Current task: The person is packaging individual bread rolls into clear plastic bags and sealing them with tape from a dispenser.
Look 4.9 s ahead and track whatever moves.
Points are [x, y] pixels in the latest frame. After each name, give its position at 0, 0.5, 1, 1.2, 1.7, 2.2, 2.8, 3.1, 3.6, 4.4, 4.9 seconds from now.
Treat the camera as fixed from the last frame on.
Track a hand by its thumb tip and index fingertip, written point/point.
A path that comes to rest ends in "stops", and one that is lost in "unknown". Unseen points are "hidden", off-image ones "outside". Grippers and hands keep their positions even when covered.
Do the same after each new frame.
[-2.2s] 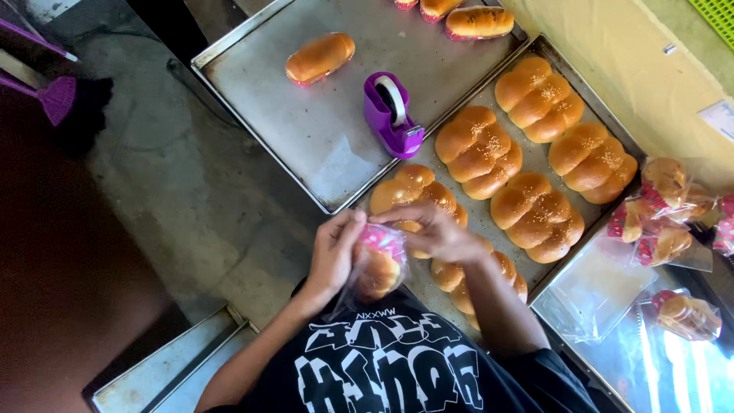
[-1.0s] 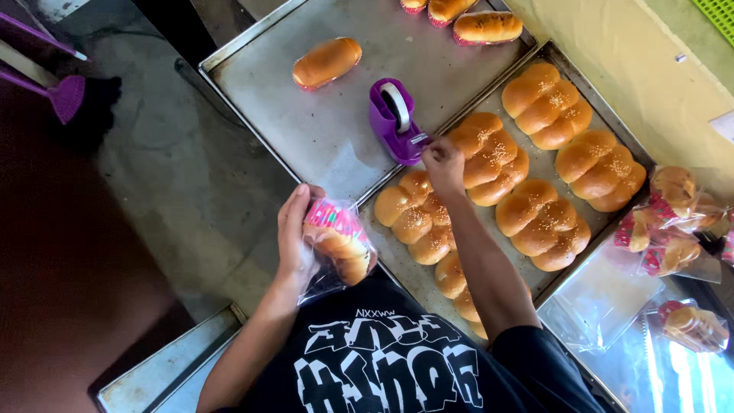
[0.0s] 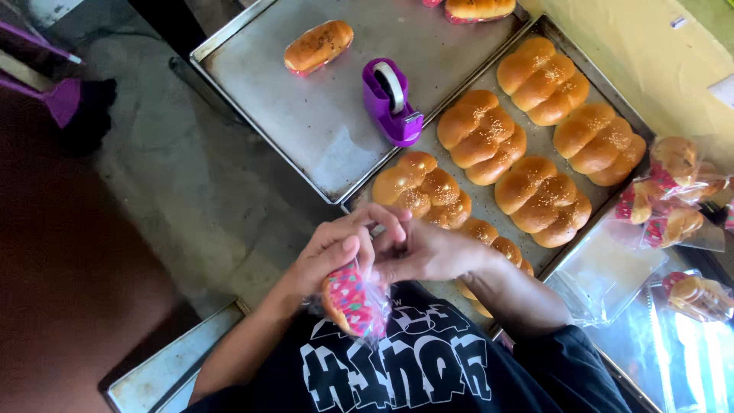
bagged bread roll in pink liner: [352, 301] [348, 282] [449, 274] [605, 287] [700, 259] stops
left hand: [353, 240]/[363, 271] [389, 204]/[383, 246] [471, 237]/[483, 234] [443, 237]/[454, 223] [362, 337]/[354, 326] [318, 361]/[316, 354] [262, 227]/[260, 216] [340, 248]/[337, 233] [367, 293]/[358, 283] [321, 228]/[321, 217] [319, 205]/[322, 195]
right hand: [365, 279]/[375, 286] [416, 270]/[428, 266] [482, 310]/[496, 286] [681, 323]/[639, 307] [491, 385]/[503, 391] [474, 322]/[465, 321] [498, 323]/[488, 323] [551, 305]/[580, 285] [579, 282]/[583, 287] [584, 299]/[585, 286] [581, 293]/[584, 294]

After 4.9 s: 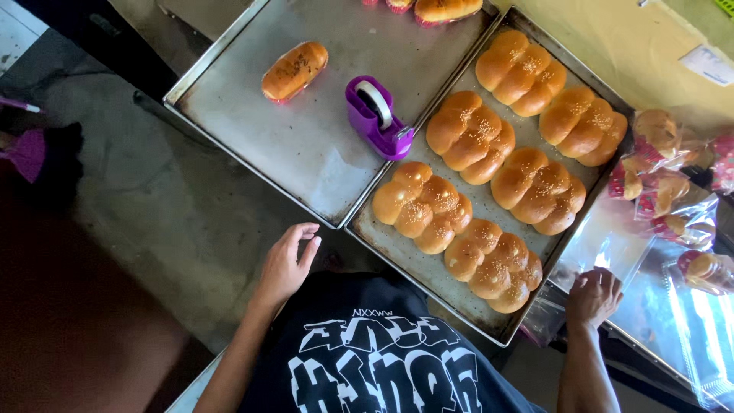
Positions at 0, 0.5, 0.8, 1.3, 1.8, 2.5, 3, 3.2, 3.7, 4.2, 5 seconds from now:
oblong bread roll in pink liner: [295, 71] [295, 71] [295, 71] [295, 71] [295, 71] [295, 71] [295, 71] [295, 71] [303, 75] [274, 114] [269, 202]
clear plastic bag: hidden [601, 256] [421, 240] [404, 195] [381, 202] [373, 239] [346, 197] [281, 226] [200, 264] [197, 216] [274, 186]
left hand: [317, 241]/[317, 230] [347, 232]/[346, 215] [424, 267]/[413, 186] [384, 224]/[366, 195] [337, 211]/[329, 208] [326, 203]/[324, 196] [289, 204]/[292, 206] [237, 202]/[268, 183] [161, 271]/[162, 252] [152, 223]/[150, 210] [195, 194]/[237, 164]
right hand: [579, 275]/[582, 276] [639, 278]/[628, 256] [464, 239]/[467, 226] [441, 189]/[437, 190] [468, 187]/[434, 189] [409, 283]/[371, 204] [382, 271]/[373, 163] [310, 273]/[290, 212] [319, 89]/[290, 54] [307, 136]/[296, 89] [316, 242]/[344, 163]

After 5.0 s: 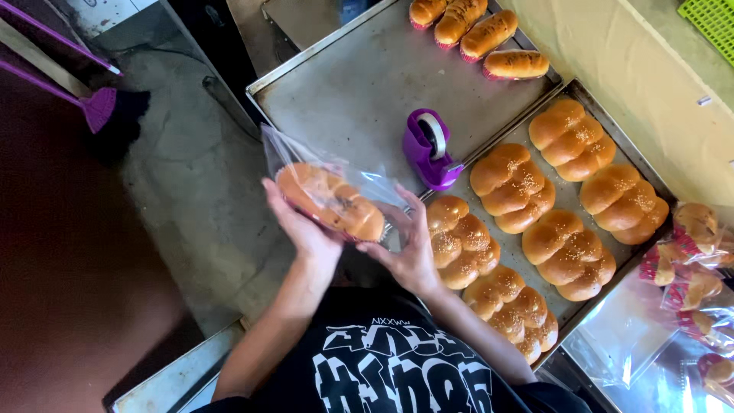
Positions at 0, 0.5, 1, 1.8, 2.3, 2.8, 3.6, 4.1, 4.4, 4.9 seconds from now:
oblong bread roll in pink liner: [329, 202] [341, 194] [409, 232] [398, 244] [395, 254] [393, 259] [388, 260] [392, 273] [377, 273] [360, 264]
clear plastic bag: [333, 189] [339, 182] [404, 234] [394, 243] [393, 252] [393, 255] [386, 257] [390, 275] [374, 280] [357, 272]
left hand: [266, 179]/[303, 163] [286, 195]/[312, 164] [374, 218]/[377, 190] [393, 211]/[395, 208] [395, 223]/[396, 224] [373, 208]/[383, 208] [391, 213]/[392, 229] [388, 217]/[398, 227] [358, 222]/[368, 242] [340, 211]/[355, 227]
right hand: [357, 249]/[400, 184] [359, 269]/[390, 197] [450, 196]/[444, 184] [447, 219]/[424, 212] [418, 220]/[409, 234] [419, 226]/[408, 234] [434, 215]/[416, 207] [412, 237]/[402, 228] [455, 201]/[440, 176] [447, 145]/[444, 154]

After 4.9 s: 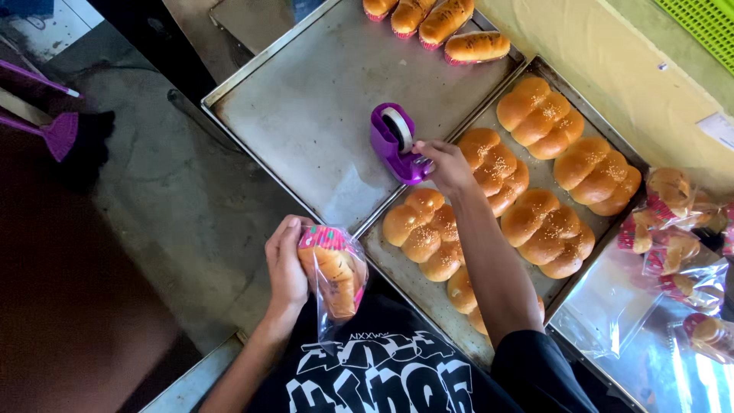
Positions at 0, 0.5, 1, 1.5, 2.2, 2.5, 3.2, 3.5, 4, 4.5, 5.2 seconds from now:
oblong bread roll in pink liner: [333, 272] [319, 270] [328, 317] [333, 344] [407, 259] [540, 271] [719, 244] stops
clear plastic bag: [334, 279] [318, 278] [332, 317] [338, 345] [409, 261] [541, 271] [721, 247] stops
clear plastic bag: hidden hidden hidden hidden hidden hidden hidden hidden [614, 318] [603, 311] [433, 285]
left hand: [303, 222]/[322, 236] [287, 204]/[317, 218] [319, 261]/[335, 293] [335, 306]/[349, 333] [395, 217]/[416, 226] [435, 252]/[430, 236] [392, 247]/[402, 235] [396, 251]/[405, 241] [399, 256]/[407, 245] [396, 261]/[404, 255] [415, 294]/[412, 265]
right hand: [411, 139]/[410, 148] [426, 173]/[425, 172] [412, 249]/[409, 273] [342, 341]/[351, 342] [428, 313]/[447, 248] [572, 289]/[559, 285] [586, 334]/[595, 330] [594, 337]/[590, 323] [608, 323]/[596, 338] [575, 332]/[581, 327] [476, 299]/[467, 293]

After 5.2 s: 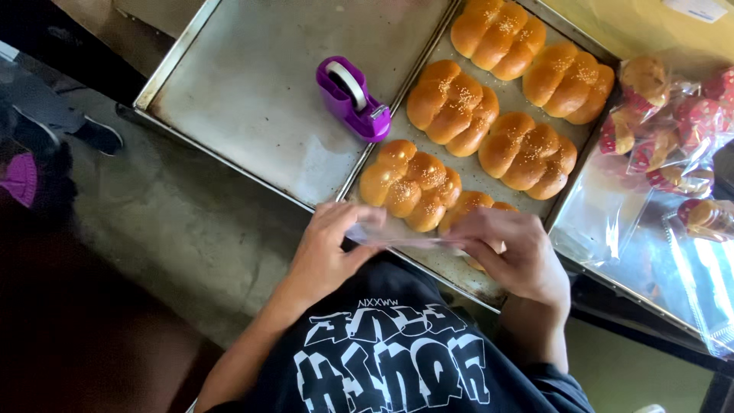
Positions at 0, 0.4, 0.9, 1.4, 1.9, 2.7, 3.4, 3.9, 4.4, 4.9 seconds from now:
oblong bread roll in pink liner: outside outside outside outside outside outside outside outside [402, 25] [318, 180]
clear plastic bag: [407, 237] [391, 176] [395, 210] [369, 190] [350, 179] [355, 226] [275, 216] [222, 251] [207, 201] [264, 182]
empty clear plastic bag: hidden [309, 193] [276, 127] stops
left hand: [392, 251]/[383, 223] [313, 182]/[295, 176] [395, 233]/[385, 176] [365, 191]/[346, 190] [320, 202]/[317, 198] [285, 207]/[288, 174] [251, 206]/[253, 193] [180, 251]/[183, 236] [160, 195]/[167, 184] [193, 176]/[211, 158]
right hand: [452, 241]/[440, 238] [477, 179]/[471, 171] [410, 184]/[409, 175] [407, 169]/[410, 170] [431, 162]/[430, 161] [405, 264]/[372, 185] [352, 249]/[326, 245] [380, 32]/outside [398, 23]/[411, 8] [359, 217]/[321, 167]

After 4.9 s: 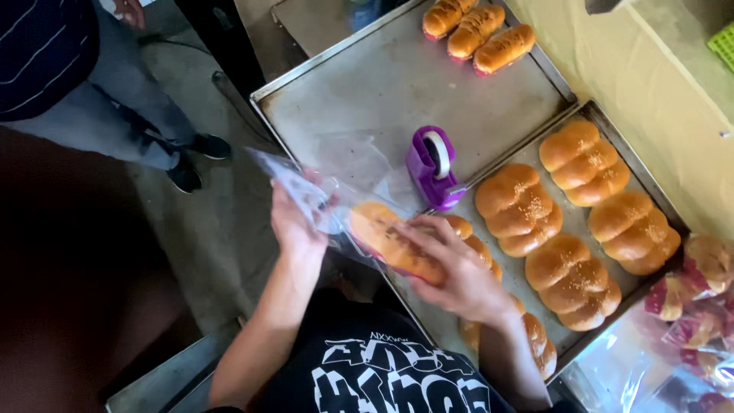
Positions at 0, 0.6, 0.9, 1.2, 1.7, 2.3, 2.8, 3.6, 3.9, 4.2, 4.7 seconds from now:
oblong bread roll in pink liner: [396, 243] [373, 239] [358, 222] [352, 219] [363, 241] [406, 267] [411, 279] [406, 294] [407, 294] [409, 287] [412, 281]
clear plastic bag: [330, 209] [355, 216] [363, 207] [358, 210] [373, 230] [402, 271] [409, 277] [402, 297] [404, 290] [405, 285] [407, 281]
left hand: [275, 180]/[296, 171] [324, 189]/[333, 187] [320, 203]/[351, 184] [322, 207]/[359, 187] [337, 241]/[351, 202] [415, 256]/[407, 215] [409, 251]/[407, 245] [411, 265]/[404, 261] [380, 244]/[389, 235] [408, 243]/[404, 237] [419, 239]/[419, 247]
right hand: [411, 285]/[399, 229] [376, 285]/[395, 227] [371, 272]/[419, 221] [362, 267]/[408, 222] [439, 258]/[405, 234] [427, 224]/[413, 210] [435, 232]/[435, 224] [428, 277]/[410, 275] [436, 256]/[422, 257] [432, 255]/[417, 256] [456, 236]/[461, 213]

